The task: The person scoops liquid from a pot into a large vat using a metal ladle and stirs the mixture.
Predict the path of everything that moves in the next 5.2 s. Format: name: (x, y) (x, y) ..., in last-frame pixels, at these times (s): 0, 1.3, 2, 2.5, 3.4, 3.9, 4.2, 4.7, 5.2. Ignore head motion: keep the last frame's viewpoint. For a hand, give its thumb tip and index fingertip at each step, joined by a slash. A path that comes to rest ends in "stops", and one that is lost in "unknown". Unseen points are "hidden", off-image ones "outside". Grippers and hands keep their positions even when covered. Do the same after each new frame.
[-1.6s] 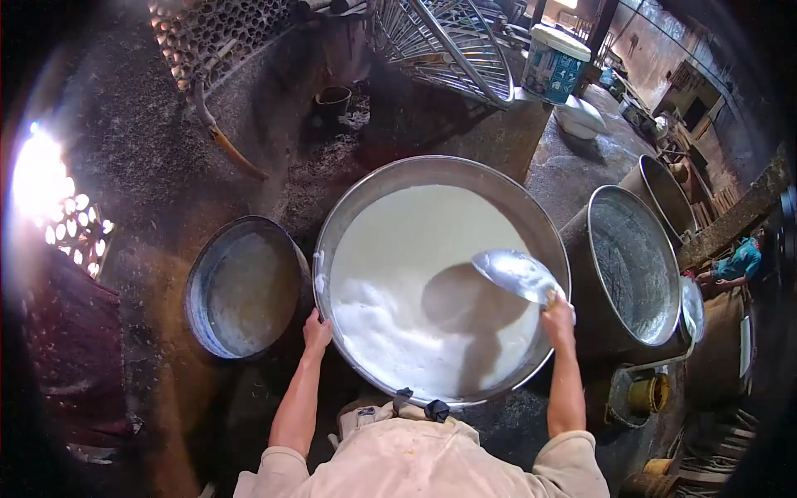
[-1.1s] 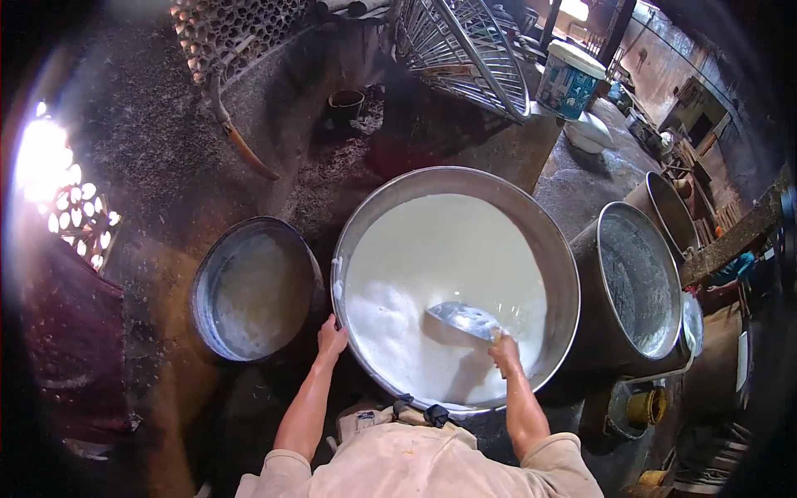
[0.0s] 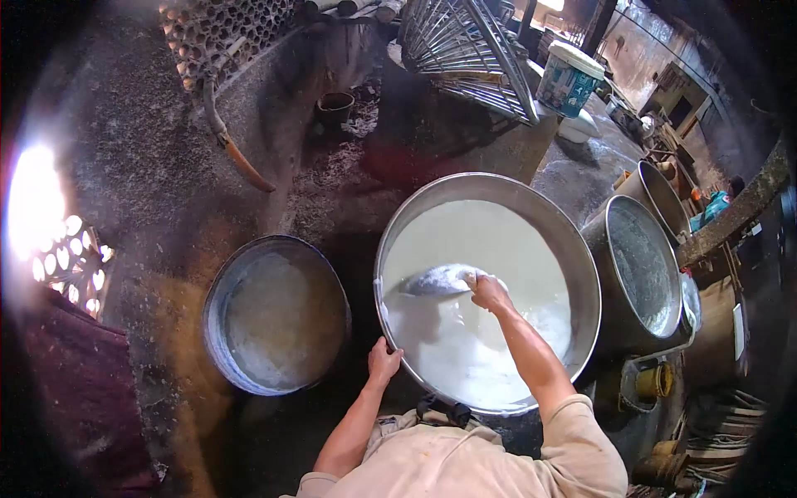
metal ladle with wooden handle: (441, 280) (566, 286) (479, 339) (449, 315) (497, 346) (546, 372) (454, 268) (283, 256) (292, 324)
left hand: (401, 350)/(393, 343) (397, 351)/(391, 340) (399, 350)/(392, 345) (401, 351)/(392, 345) (398, 347)/(391, 342) (401, 351)/(393, 345) (392, 352)/(385, 342) (236, 445)/(234, 442) (271, 491)/(273, 491)
right hand: (478, 296)/(477, 286) (591, 316)/(591, 305) (507, 366)/(509, 361) (502, 342)/(503, 328) (522, 355)/(522, 350) (586, 395)/(585, 379) (474, 354)/(479, 347) (313, 280)/(317, 281) (310, 357)/(311, 364)

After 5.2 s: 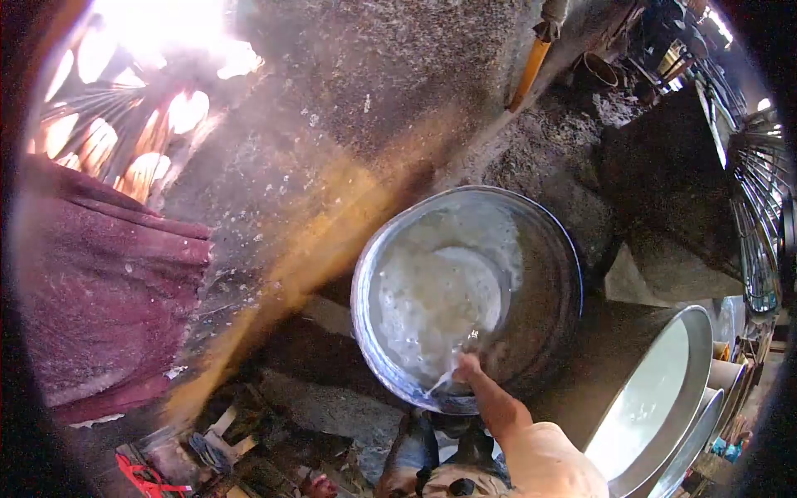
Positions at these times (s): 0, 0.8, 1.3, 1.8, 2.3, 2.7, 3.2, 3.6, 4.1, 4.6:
metal ladle with wooden handle: (461, 295) (559, 381) (642, 435) (621, 438) (642, 418) (566, 275) (455, 305) (460, 320) (631, 409) (637, 439)
left hand: (326, 474)/(325, 472) (361, 436)/(361, 430) (433, 457)/(432, 449) (468, 463)/(466, 452) (430, 463)/(427, 452) (363, 466)/(360, 457) (320, 477)/(317, 470) (336, 477)/(334, 470) (415, 456)/(412, 446) (470, 469)/(467, 457)
right hand: (458, 348)/(453, 354) (560, 457)/(567, 452) (614, 482)/(614, 483) (585, 472)/(585, 474) (595, 472)/(593, 477) (580, 332)/(578, 327) (451, 366)/(453, 369) (472, 387)/(473, 386) (614, 469)/(616, 466) (606, 480)/(607, 480)

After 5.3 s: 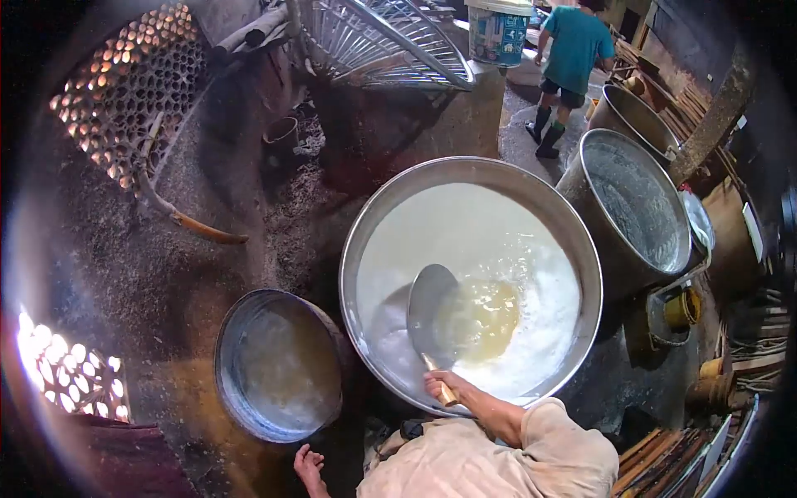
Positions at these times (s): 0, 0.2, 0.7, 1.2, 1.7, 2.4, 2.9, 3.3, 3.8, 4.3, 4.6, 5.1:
metal ladle with wooden handle: (433, 316) (356, 319) (265, 333) (285, 380) (276, 364) (463, 298) (482, 298) (510, 291) (558, 235) (383, 269) (389, 302) (472, 337)
left hand: (311, 453)/(308, 447) (306, 465)/(303, 460) outside outside (302, 493)/(301, 489) (338, 443)/(335, 436) (348, 418)/(346, 412) (355, 410)/(352, 404) (347, 413)/(345, 406) (328, 434)/(326, 426) (320, 448)/(318, 441) (337, 417)/(336, 407)
right hand: (426, 374)/(434, 378) (382, 391)/(391, 393) (293, 334)/(299, 332) (315, 401)/(319, 402) (326, 394)/(327, 389) (503, 350)/(507, 348) (502, 349)/(505, 349) (534, 336)/(537, 336) (592, 279)/(597, 270) (434, 276)/(431, 250) (432, 301)/(432, 289) (506, 342)/(504, 330)

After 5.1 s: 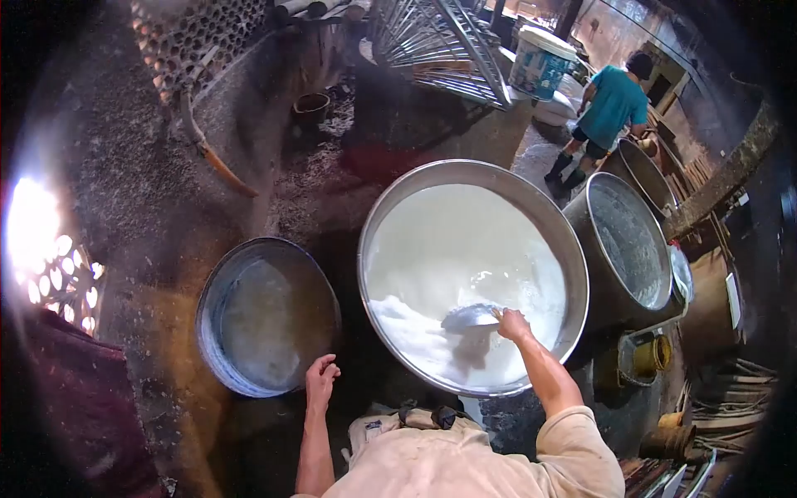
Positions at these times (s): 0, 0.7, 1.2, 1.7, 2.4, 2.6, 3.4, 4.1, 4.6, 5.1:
metal ladle with wooden handle: (473, 316) (568, 288) (522, 282) (466, 320) (415, 248) (414, 265) (517, 329) (541, 269) (484, 311) (439, 333)
left hand: (333, 366)/(333, 357) (397, 349)/(375, 338) (397, 348)/(373, 336) (390, 340)/(378, 330) (388, 339)/(377, 329) (389, 336)/(378, 328) (388, 337)/(372, 325) (385, 338)/(366, 327) (386, 338)/(374, 328) (389, 340)/(385, 334)
right hand: (504, 324)/(502, 315) (608, 302)/(605, 285) (556, 299)/(555, 293) (501, 344)/(503, 331) (465, 270)/(464, 245) (454, 277)/(452, 260) (548, 337)/(545, 328) (571, 288)/(572, 275) (518, 331)/(519, 318) (485, 357)/(486, 337)

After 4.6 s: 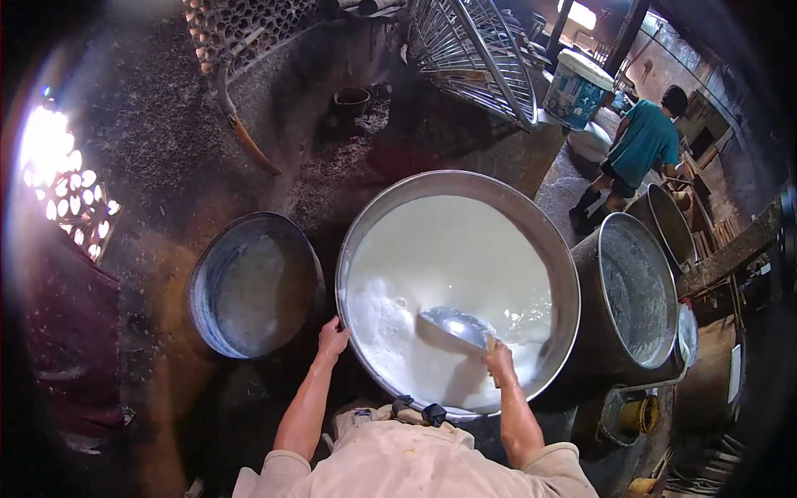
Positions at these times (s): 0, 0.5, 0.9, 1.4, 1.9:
metal ladle with wooden handle: (457, 327) (400, 337) (392, 254) (422, 318) (486, 364)
right hand: (487, 357)/(492, 343) (438, 373)/(447, 353) (435, 284)/(441, 261) (455, 336)/(459, 326) (525, 380)/(525, 369)

